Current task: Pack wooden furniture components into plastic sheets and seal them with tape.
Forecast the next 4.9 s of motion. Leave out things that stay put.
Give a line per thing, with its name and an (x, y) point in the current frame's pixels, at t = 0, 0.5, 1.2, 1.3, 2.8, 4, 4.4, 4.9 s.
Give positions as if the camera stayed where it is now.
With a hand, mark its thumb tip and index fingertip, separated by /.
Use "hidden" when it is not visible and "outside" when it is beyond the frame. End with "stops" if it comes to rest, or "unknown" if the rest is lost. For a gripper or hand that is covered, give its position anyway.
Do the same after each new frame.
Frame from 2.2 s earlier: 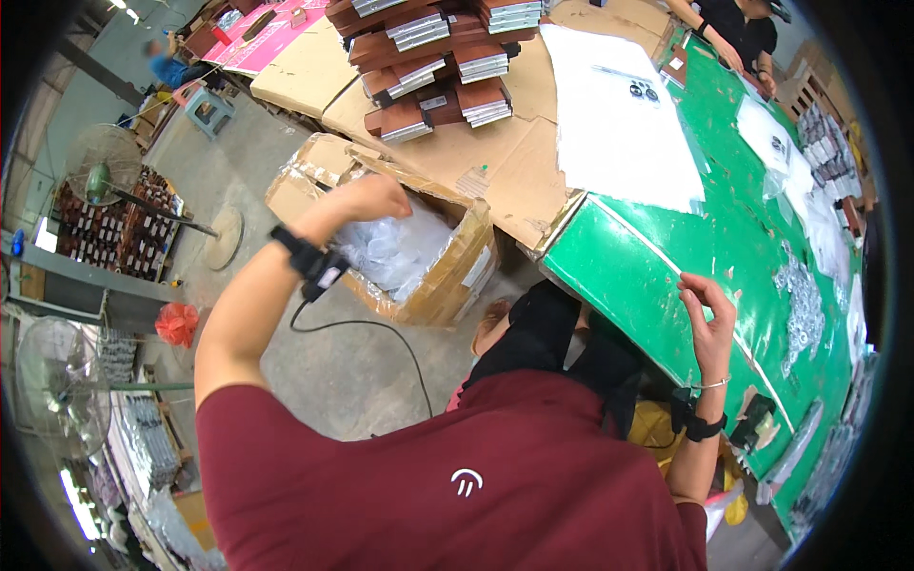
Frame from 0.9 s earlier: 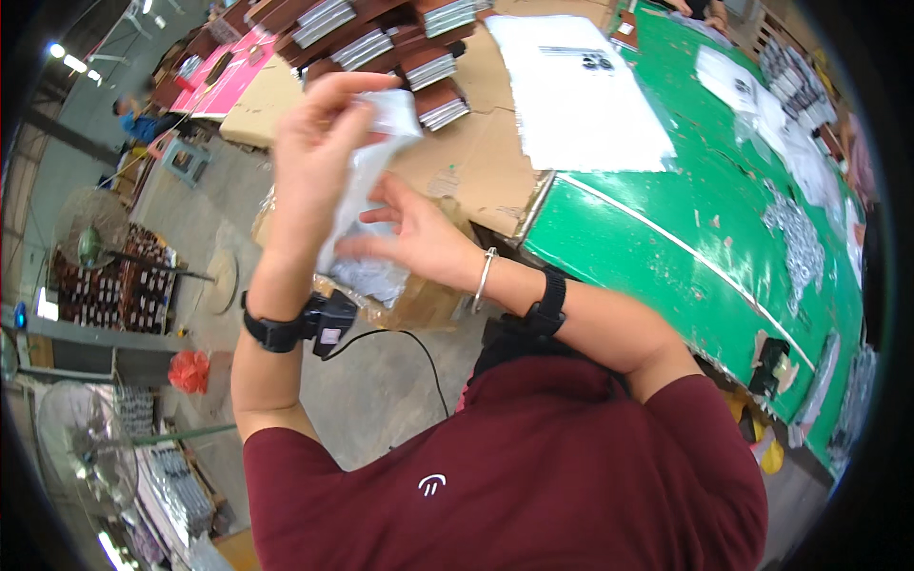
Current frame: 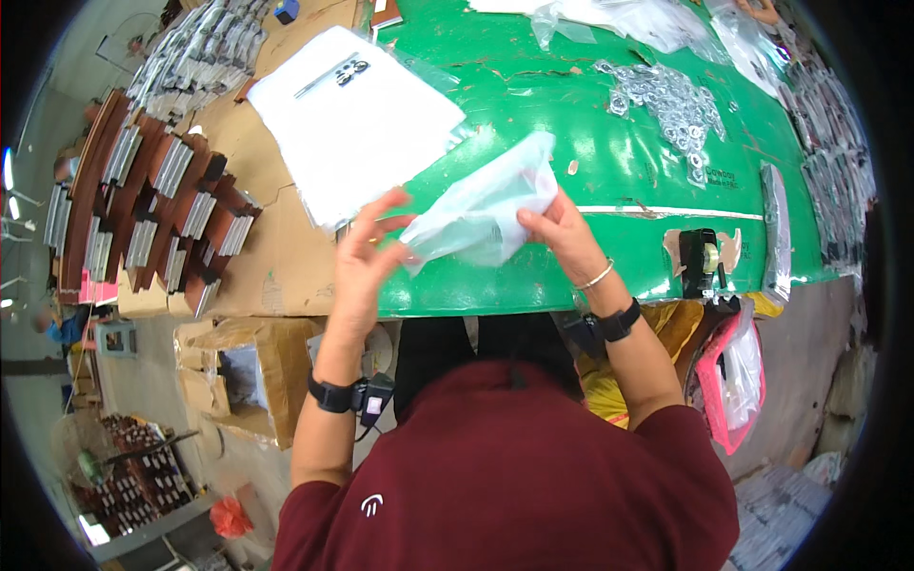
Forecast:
thin translucent plastic sheet: (483, 207) (486, 230) (489, 215) (487, 214) (457, 246) (457, 246) (473, 235) (476, 258)
brown wooden piece with white label: hidden hidden hidden hidden (92, 131) (470, 180) (468, 174) (484, 165)
left hand: (405, 226)/(403, 184) (451, 194)/(446, 157) (472, 255)/(457, 204) (481, 260)/(467, 207) (112, 125)/(114, 108) (480, 276)/(474, 268) (463, 198)/(453, 192) (383, 174)/(378, 155)
right hand: (522, 208)/(517, 178) (542, 235)/(542, 202) (570, 217)/(561, 190) (558, 232)/(545, 201) (433, 210)/(434, 132) (533, 251)/(533, 187) (528, 258)/(542, 186) (529, 243)/(547, 172)

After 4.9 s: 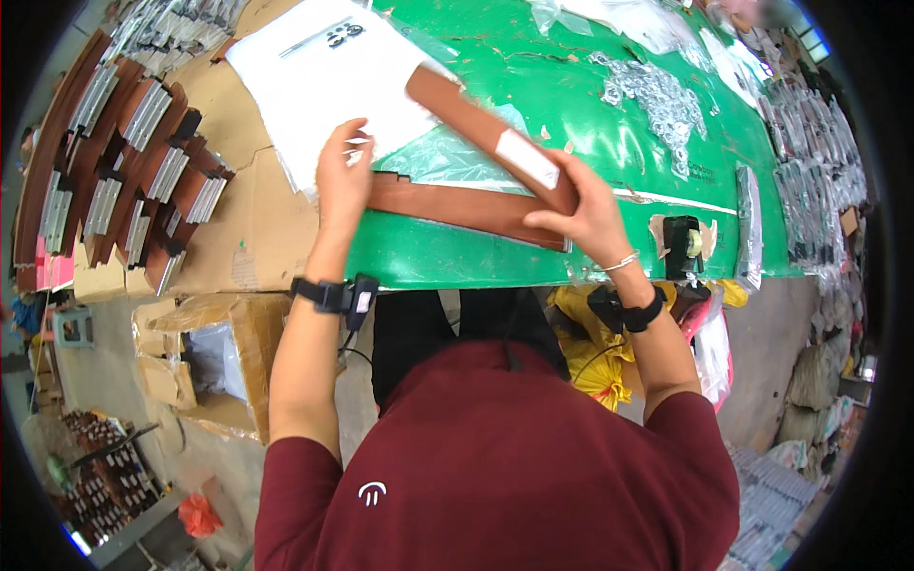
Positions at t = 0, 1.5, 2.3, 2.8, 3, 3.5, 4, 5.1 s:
thin translucent plastic sheet: (454, 157) (454, 157) (454, 157) (454, 172) (453, 178) (453, 190) (481, 235) hidden
brown wooden piece with white label: (493, 140) (474, 200) (490, 206) (490, 206) (490, 206) (470, 230) (475, 287) (474, 242)
clear printed plastic bag: (336, 86) (336, 86) (319, 41) (322, 97) (329, 128) (301, 138) (302, 150) (385, 140)
left hand: (375, 144)/(370, 124) (340, 132)/(335, 117) (269, 22)/(270, 33) (332, 148)/(334, 149) (341, 180)/(335, 167) (248, 182)/(250, 174) (357, 187)/(348, 159) (487, 237)/(503, 214)
right hand: (529, 221)/(549, 154) (520, 237)/(508, 178) (497, 173)/(492, 139) (383, 136)/(383, 128) (408, 156)/(403, 146) (507, 243)/(516, 201) (523, 315)/(513, 259) (475, 260)/(475, 234)

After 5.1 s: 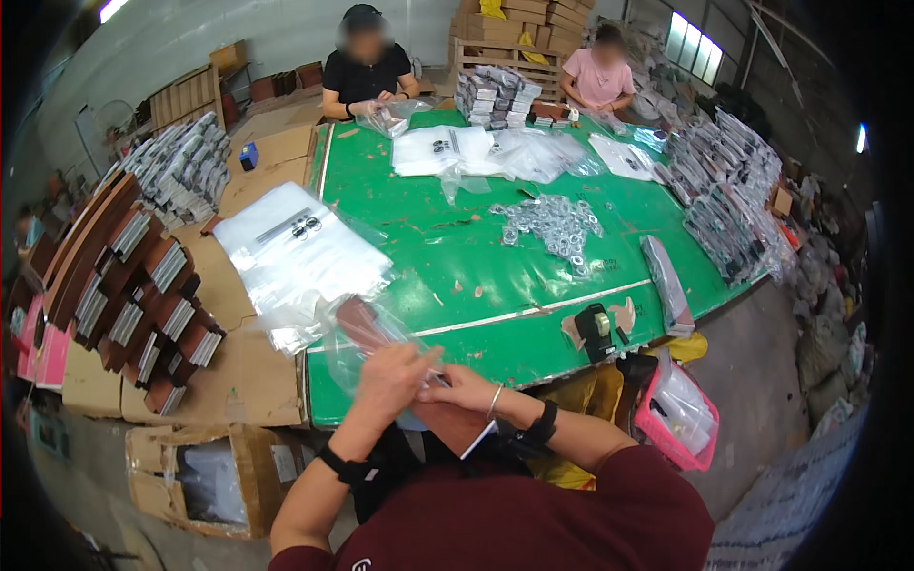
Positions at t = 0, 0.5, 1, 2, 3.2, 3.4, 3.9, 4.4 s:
brown wooden piece with white label: (411, 374) (416, 359) (399, 348) (395, 343) (345, 339) (295, 339) (302, 342) (370, 363)
clear printed plastic bag: (336, 307) (364, 304) (372, 314) (391, 297) (360, 312) (341, 294) (349, 299) (409, 334)
left hand: (422, 371)/(431, 350) (414, 361)/(414, 335) (453, 392)/(458, 369) (418, 362)/(394, 327) (313, 301)/(322, 287) (231, 302)/(247, 286) (229, 311)/(238, 296) (321, 349)/(320, 345)
right hand: (419, 392)/(419, 376) (427, 368)/(418, 367) (423, 382)/(414, 369) (414, 383)/(409, 356) (416, 367)/(406, 329) (532, 305)/(506, 296) (476, 340)/(469, 332) (527, 318)/(535, 302)

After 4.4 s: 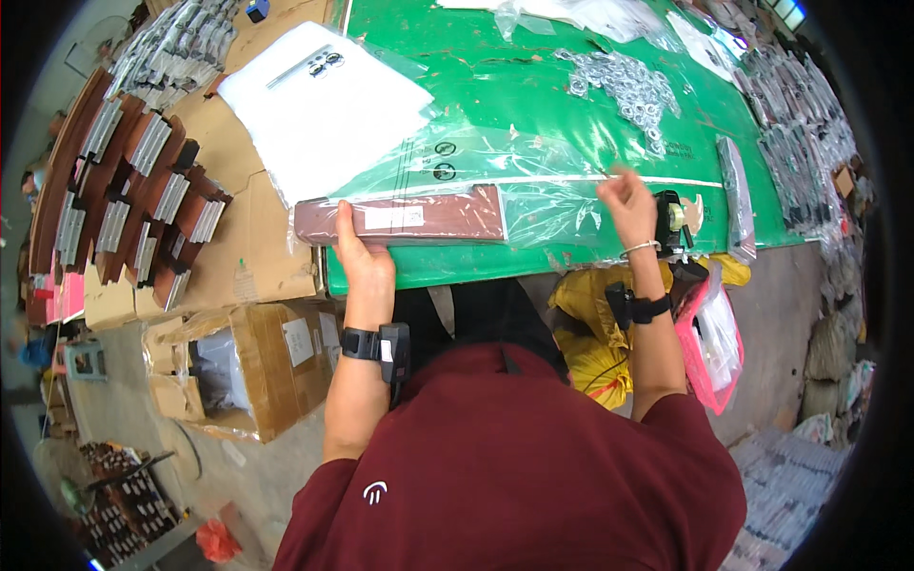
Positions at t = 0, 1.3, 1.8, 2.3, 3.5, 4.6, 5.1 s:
brown wooden piece with white label: (400, 218) (412, 240) stops
clear printed plastic bag: (450, 186) (474, 196) (471, 199) (464, 198) (452, 193) (459, 187) (461, 203)
left hand: (342, 202)/(342, 197) (446, 194)/(446, 183) (441, 201)/(439, 178) (438, 210)/(427, 175) (550, 158)/(557, 145) (465, 202)/(465, 188) (517, 214)/(518, 206)
right hand: (591, 187)/(601, 170) (559, 168)/(562, 142) (540, 154)/(543, 141) (587, 108)/(594, 108) (597, 151)/(581, 153) (595, 194)/(575, 178) (590, 217)/(588, 223)

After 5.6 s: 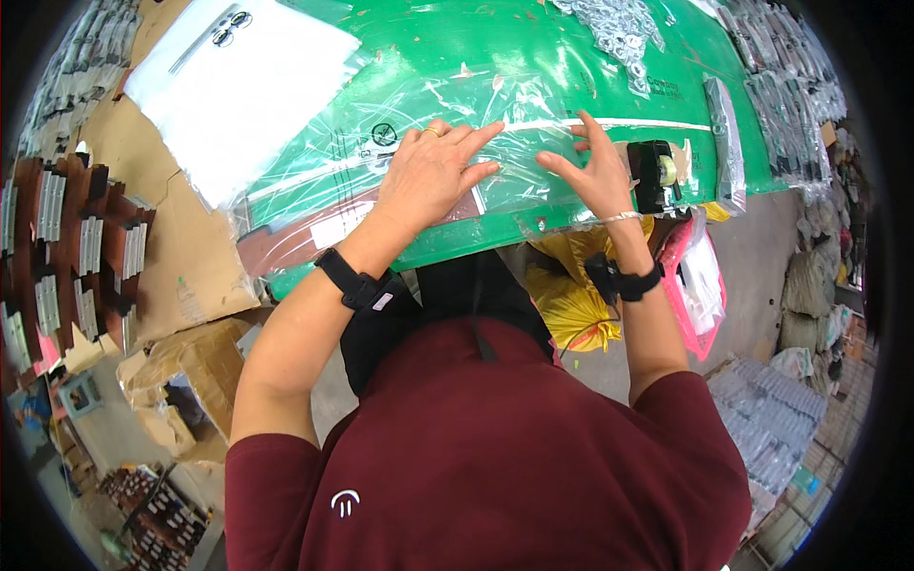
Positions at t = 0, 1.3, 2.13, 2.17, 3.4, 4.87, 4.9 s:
clear printed plastic bag: (414, 164) (415, 171) (342, 187) (350, 183) (354, 179) (353, 173) (352, 172)
left hand: (490, 167)/(497, 130) (465, 159)/(466, 98) (345, 116)/(334, 63) (363, 130)/(348, 79) (443, 234)/(448, 217) (441, 225)/(440, 212) (439, 225)/(439, 213)
right hand: (542, 155)/(579, 117) (564, 138)/(565, 143) (405, 170)/(408, 180) (401, 169)/(402, 173) (419, 117)/(399, 103) (425, 80)/(434, 79) (428, 82)/(435, 79)

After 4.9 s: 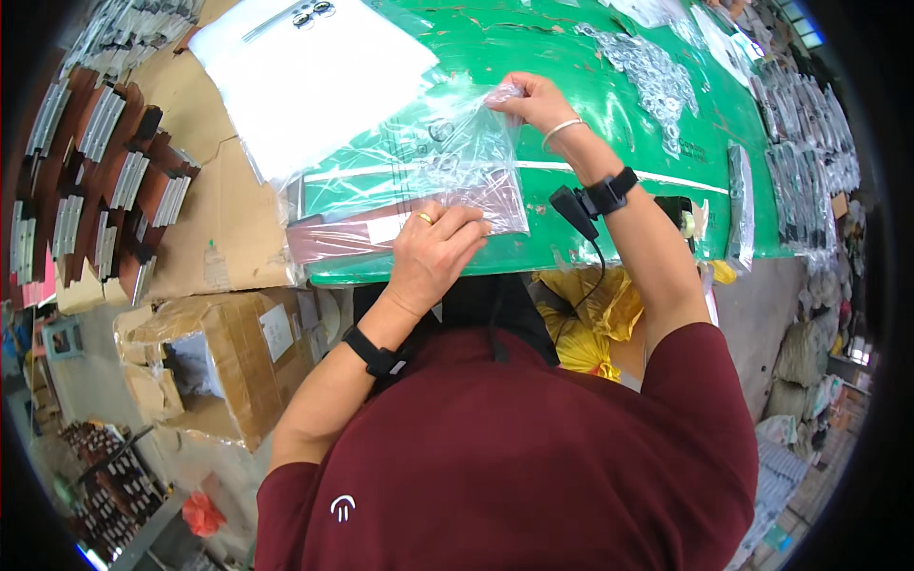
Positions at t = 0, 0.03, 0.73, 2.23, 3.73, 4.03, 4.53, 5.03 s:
brown wooden piece with white label: (403, 226) (403, 226) (392, 231) (387, 221) (431, 223) (429, 229) (427, 225) (438, 220)
clear printed plastic bag: (407, 178) (407, 177) (412, 204) (405, 204) (434, 206) (434, 212) (433, 213) (468, 217)
left hand: (482, 243)/(485, 230) (480, 242)/(483, 230) (467, 237)/(469, 223) (467, 253)/(474, 232) (498, 203)/(527, 179) (489, 219)/(526, 191) (488, 235)/(520, 182) (495, 232)/(528, 198)
right hand: (487, 107)/(493, 108) (489, 110)/(495, 109) (504, 230)/(512, 228) (498, 231)/(504, 228) (528, 240)/(537, 202) (528, 236)/(538, 202) (527, 230)/(533, 200) (658, 249)/(685, 241)

